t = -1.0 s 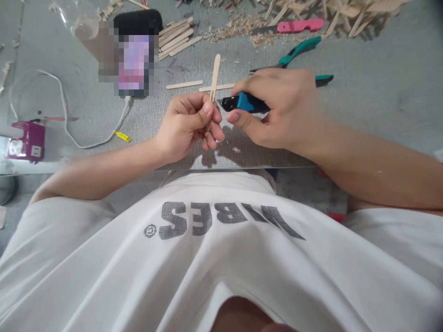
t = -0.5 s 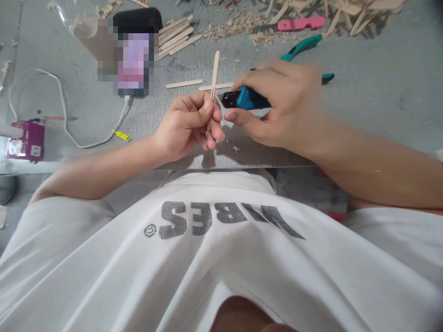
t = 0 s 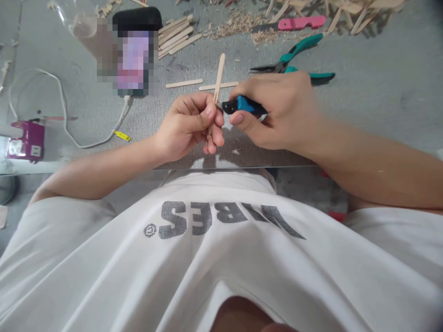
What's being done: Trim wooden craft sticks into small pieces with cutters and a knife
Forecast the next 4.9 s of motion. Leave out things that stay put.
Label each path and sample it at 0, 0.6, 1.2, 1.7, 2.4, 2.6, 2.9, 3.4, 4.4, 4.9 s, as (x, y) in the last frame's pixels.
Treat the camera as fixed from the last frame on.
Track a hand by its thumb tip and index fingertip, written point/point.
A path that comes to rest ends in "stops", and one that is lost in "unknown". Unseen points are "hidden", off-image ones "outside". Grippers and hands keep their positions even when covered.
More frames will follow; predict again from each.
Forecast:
wooden craft stick: (218, 83) (226, 100) (227, 90) (227, 90) (226, 98) (224, 98) (226, 89) (226, 88) (224, 95) (224, 86)
blue-handled flush cutters: (245, 106) (244, 117) (246, 110) (247, 104) (245, 114) (243, 114) (244, 112) (248, 106) (242, 113) (247, 109)
left hand: (222, 99)/(214, 125) (236, 108)/(217, 133) (237, 114)/(219, 127) (236, 122)/(219, 114) (242, 105)/(222, 131) (238, 108)/(220, 133) (238, 96)/(220, 127) (234, 100)/(219, 131) (241, 101)/(218, 130) (233, 102)/(213, 134)
right hand: (232, 117)/(225, 107) (234, 128)/(233, 123) (232, 126)/(226, 115) (237, 115)/(232, 110) (234, 128)/(233, 112) (229, 125)/(231, 114) (231, 122)/(227, 114) (237, 125)/(234, 109) (228, 121)/(239, 126) (242, 121)/(236, 121)

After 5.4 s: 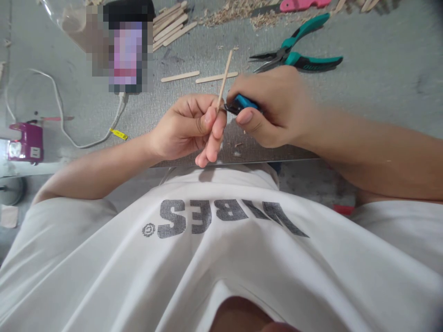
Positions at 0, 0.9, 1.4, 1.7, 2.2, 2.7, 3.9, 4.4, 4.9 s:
wooden craft stick: (224, 82) (226, 94) (223, 96) (220, 90) (218, 69) (223, 76) (216, 71) (221, 75) (223, 78)
blue-handled flush cutters: (244, 104) (243, 113) (243, 114) (241, 109) (247, 97) (245, 101) (245, 96) (243, 100) (244, 99)
left hand: (230, 101)/(215, 133) (241, 111)/(211, 145) (237, 112)/(213, 139) (237, 95)/(212, 130) (229, 78)/(214, 116) (229, 86)/(215, 121) (231, 80)/(217, 118) (229, 85)/(214, 115) (232, 83)/(218, 120)
right hand: (235, 116)/(225, 116) (229, 128)/(223, 123) (227, 127)/(222, 118) (220, 122)/(230, 120) (234, 107)/(229, 101) (232, 111)/(230, 108) (224, 107)/(224, 98) (232, 112)/(228, 109) (234, 110)/(228, 109)

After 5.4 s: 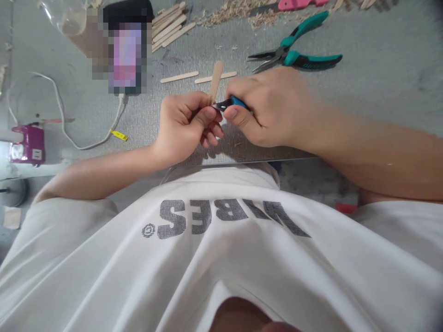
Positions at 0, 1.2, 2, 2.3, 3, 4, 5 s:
wooden craft stick: (215, 84) (214, 70) (215, 70) (216, 72) (215, 72) (215, 67) (217, 66)
blue-handled flush cutters: (235, 103) (241, 94) (241, 94) (241, 94) (246, 84) (242, 90) (240, 93)
left hand: (228, 95)/(213, 124) (220, 86)/(212, 114) (224, 77)/(213, 113) (227, 78)/(213, 113) (226, 87)/(211, 111) (222, 80)/(216, 108) (219, 84)/(214, 109)
right hand: (222, 110)/(225, 106) (222, 107)/(224, 100) (223, 105)/(230, 104) (223, 105)/(233, 106) (225, 100)/(227, 85) (221, 102)/(224, 96) (217, 101)/(226, 104)

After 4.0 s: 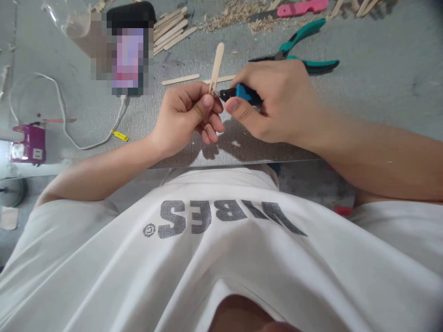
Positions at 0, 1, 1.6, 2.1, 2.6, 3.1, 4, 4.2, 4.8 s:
wooden craft stick: (216, 71) (218, 70) (217, 72) (222, 89) (217, 84) (211, 71) (222, 81) (225, 88) (223, 83)
blue-handled flush cutters: (242, 93) (240, 96) (243, 96) (242, 109) (238, 105) (247, 89) (243, 100) (241, 106) (241, 103)
left hand: (223, 84)/(217, 110) (219, 87)/(215, 112) (225, 82)/(215, 115) (231, 104)/(216, 131) (229, 96)/(214, 130) (228, 85)/(214, 119) (224, 101)/(213, 130) (231, 102)/(211, 134) (232, 98)/(213, 129)
right hand: (221, 105)/(224, 98) (218, 104)/(226, 107) (229, 106)/(227, 108) (235, 120)/(233, 117) (227, 114)/(222, 108) (228, 106)/(224, 87) (234, 113)/(226, 109) (234, 117)/(230, 116) (233, 114)/(227, 109)

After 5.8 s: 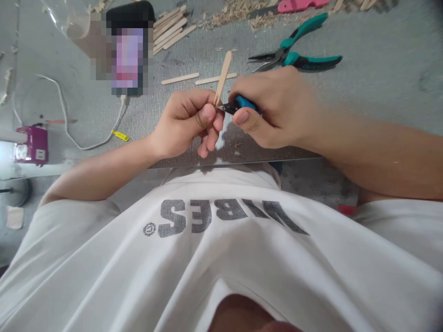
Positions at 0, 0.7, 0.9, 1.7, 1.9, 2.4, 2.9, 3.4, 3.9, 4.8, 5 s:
wooden craft stick: (222, 80) (223, 91) (221, 91) (219, 74) (219, 74) (218, 73) (222, 83) (224, 72) (225, 73) (224, 83) (220, 74)
blue-handled flush cutters: (243, 104) (240, 109) (237, 109) (241, 97) (243, 97) (245, 94) (242, 101) (242, 98) (243, 95) (239, 102) (241, 94)
left hand: (223, 98)/(216, 128) (234, 99)/(214, 133) (233, 99)/(212, 129) (226, 85)/(213, 122) (226, 82)/(212, 123) (234, 75)/(215, 122) (240, 93)/(215, 128) (229, 83)/(218, 115) (224, 90)/(218, 112) (230, 102)/(218, 124) (223, 94)/(218, 120)
right hand: (234, 113)/(232, 114) (229, 119)/(232, 112) (224, 120)/(228, 115) (221, 114)/(221, 93) (220, 114)/(225, 88) (231, 109)/(228, 92) (230, 114)/(233, 112) (232, 109)/(233, 112) (228, 106)/(229, 108) (227, 115)/(229, 105) (226, 107)/(232, 97)

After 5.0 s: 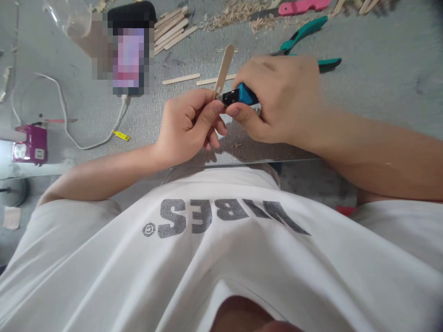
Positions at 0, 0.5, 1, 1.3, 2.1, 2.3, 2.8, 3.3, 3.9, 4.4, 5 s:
wooden craft stick: (222, 75) (215, 69) (219, 71) (220, 72) (221, 74) (222, 75) (227, 84) (227, 77) (236, 90) (229, 93) (227, 76)
blue-handled flush cutters: (242, 95) (248, 87) (244, 92) (246, 92) (246, 95) (246, 95) (244, 101) (247, 94) (268, 73) (271, 65) (265, 75)
left hand: (225, 95)/(219, 120) (224, 84)/(217, 113) (228, 86)/(218, 115) (225, 85)/(220, 113) (230, 87)/(217, 119) (230, 87)/(217, 118) (223, 105)/(222, 124) (226, 97)/(221, 120) (240, 102)/(228, 121) (224, 88)/(209, 93) (229, 97)/(217, 108)
right hand: (227, 107)/(233, 98) (228, 106)/(237, 79) (223, 107)/(233, 102) (220, 118)/(236, 102) (224, 120)/(236, 106) (223, 122)/(236, 108) (231, 111)/(247, 113) (225, 113)/(243, 101) (228, 92)/(242, 89) (228, 85)/(241, 92) (237, 81)/(237, 83)

